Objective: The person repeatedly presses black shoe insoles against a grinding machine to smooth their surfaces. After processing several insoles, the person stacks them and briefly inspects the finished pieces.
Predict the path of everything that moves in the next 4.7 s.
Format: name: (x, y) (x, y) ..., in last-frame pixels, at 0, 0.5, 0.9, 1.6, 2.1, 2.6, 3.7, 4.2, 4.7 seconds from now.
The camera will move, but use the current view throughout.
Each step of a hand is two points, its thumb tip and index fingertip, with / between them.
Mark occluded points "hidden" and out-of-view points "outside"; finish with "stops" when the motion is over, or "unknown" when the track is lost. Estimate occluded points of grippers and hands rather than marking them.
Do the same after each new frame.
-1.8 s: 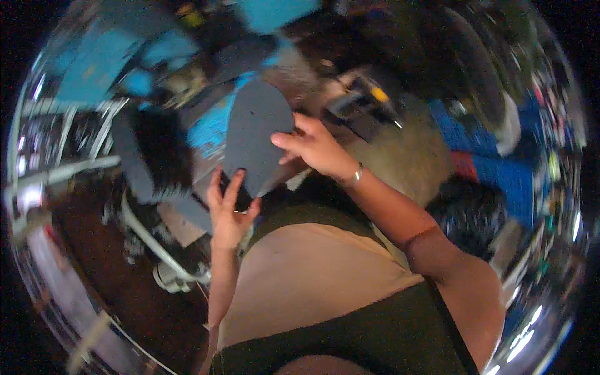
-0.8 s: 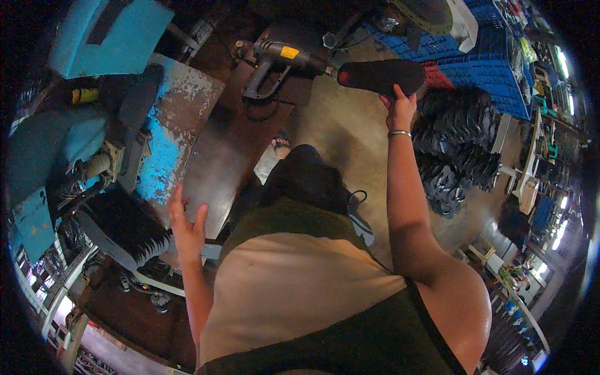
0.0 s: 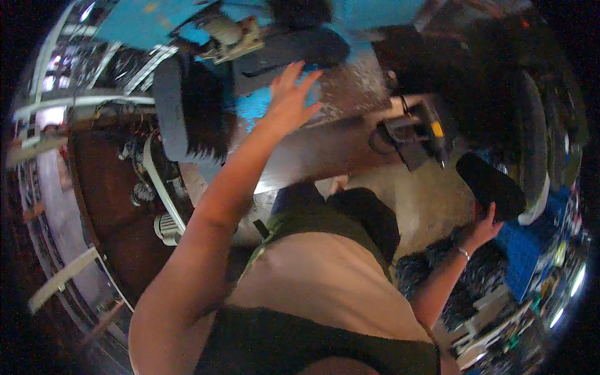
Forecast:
black insole: (491, 186) (320, 31) (300, 47) (316, 38) (318, 36) (319, 36) (304, 45) stops
black insole: (292, 52) (308, 101) (305, 120) (183, 117) (167, 109) stops
black insole: hidden (213, 183) (213, 183) (213, 183) (213, 183) (188, 190) (458, 191) (466, 199) (468, 199)
left hand: (318, 104)/(319, 72) (330, 124)/(348, 93) (292, 152)/(298, 120) (208, 179)/(173, 164) (188, 173)/(172, 177) (213, 190)/(193, 194) (301, 183)/(315, 142) (291, 184)/(298, 145) (287, 157)/(290, 120)
right hand: (487, 201)/(493, 200) (348, 39)/(357, 32) (324, 45)/(330, 40) (328, 44)/(337, 39) (331, 41)/(339, 35) (337, 36)/(345, 38) (463, 202)/(469, 205) (471, 211)/(476, 214) (475, 209)/(476, 215)

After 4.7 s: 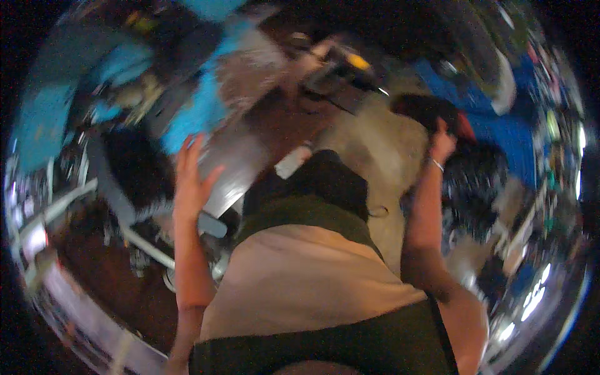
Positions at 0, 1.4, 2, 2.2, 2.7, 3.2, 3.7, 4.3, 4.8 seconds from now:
black insole: (186, 58) (220, 122) (86, 190) (103, 181) stops
black insole: (427, 112) (185, 69) (189, 60) (190, 55) (195, 51) (191, 58) stops
black insole: (191, 227) (191, 227) (192, 218) (193, 215) (194, 209) (215, 188) (441, 114) (422, 110) (410, 104)
left hand: (221, 166)/(203, 133) (224, 158)/(205, 130) (136, 206)/(111, 218) (137, 194)/(114, 206) (228, 207)/(204, 213) (239, 230)/(219, 207) (238, 172)/(211, 132) (238, 185)/(220, 146) (235, 184)/(219, 147)
right hand: (439, 118)/(444, 123) (212, 44)/(221, 36) (216, 41)/(220, 34) (215, 40)/(219, 35) (223, 32)/(228, 33) (255, 92)/(258, 98) (452, 128)/(458, 124) (435, 120)/(441, 118) (422, 110)/(426, 110)

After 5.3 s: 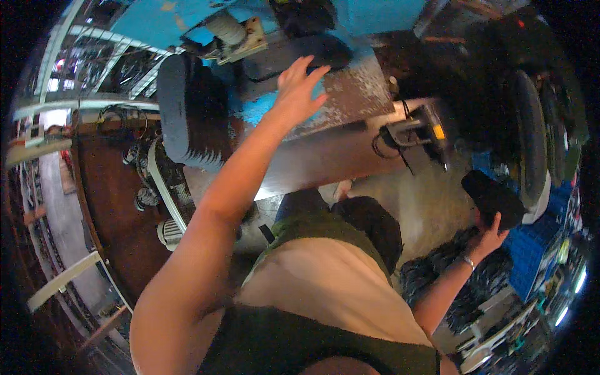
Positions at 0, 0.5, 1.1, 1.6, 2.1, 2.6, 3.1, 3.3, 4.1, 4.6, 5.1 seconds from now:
black insole: (298, 56) (317, 118) (315, 121) (313, 125) (256, 147) (171, 107) stops
black insole: (493, 199) (323, 35) (300, 53) (303, 53) (311, 47) (309, 48) (309, 48) (309, 48) (309, 48) (298, 56) (239, 125)
left hand: (323, 99)/(327, 68) (333, 139)/(348, 106) unknown
right hand: (497, 211)/(500, 210) (363, 39)/(371, 31) (331, 44)/(335, 39) (329, 45)/(335, 39) (332, 46)/(338, 39) (339, 47)/(340, 54) (336, 51)/(337, 58) (335, 51)/(336, 58) (332, 44)/(333, 57) (342, 52)/(342, 52) (327, 94)/(327, 98)

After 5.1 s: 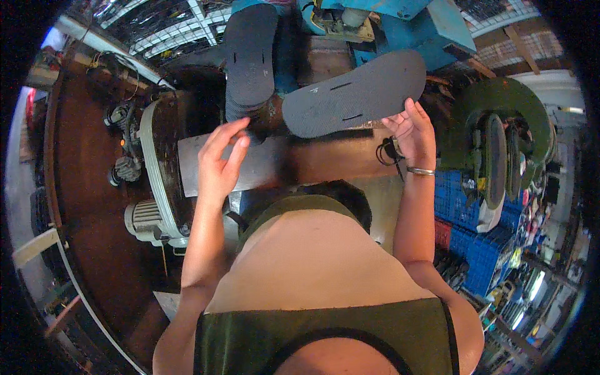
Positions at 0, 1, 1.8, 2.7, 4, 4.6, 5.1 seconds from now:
black insole: (356, 96) (247, 51) hidden hidden hidden hidden hidden
stack of black insoles: (253, 80) (257, 71) (269, 98) (224, 169) (218, 175) (207, 182) (183, 367)
left hand: (249, 142)/(245, 121) (231, 92)/(232, 94) (243, 111)/(232, 119) (211, 183)/(191, 184) (210, 186)/(189, 181) (206, 201)/(189, 195) (210, 347)/(191, 332)
right hand: (409, 100)/(406, 102) (255, 64)/(283, 35) (293, 94)/(304, 68) (237, 159)/(256, 146) (228, 174)/(242, 153) (226, 181)/(223, 152) outside

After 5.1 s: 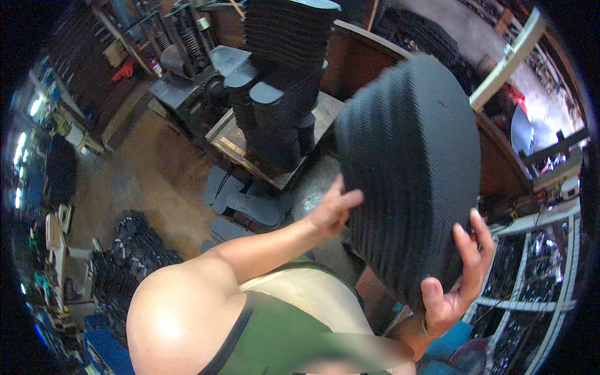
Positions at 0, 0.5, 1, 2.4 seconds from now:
stack of black insoles: (408, 178) (247, 36) (254, 41) (269, 55)
left hand: (362, 192)/(360, 164) (226, 56)/(240, 55) (234, 61)/(245, 59) (229, 64)/(229, 69)
right hand: (419, 278)/(457, 223) outside (245, 3)/(247, 4) (308, 23)/(290, 32)

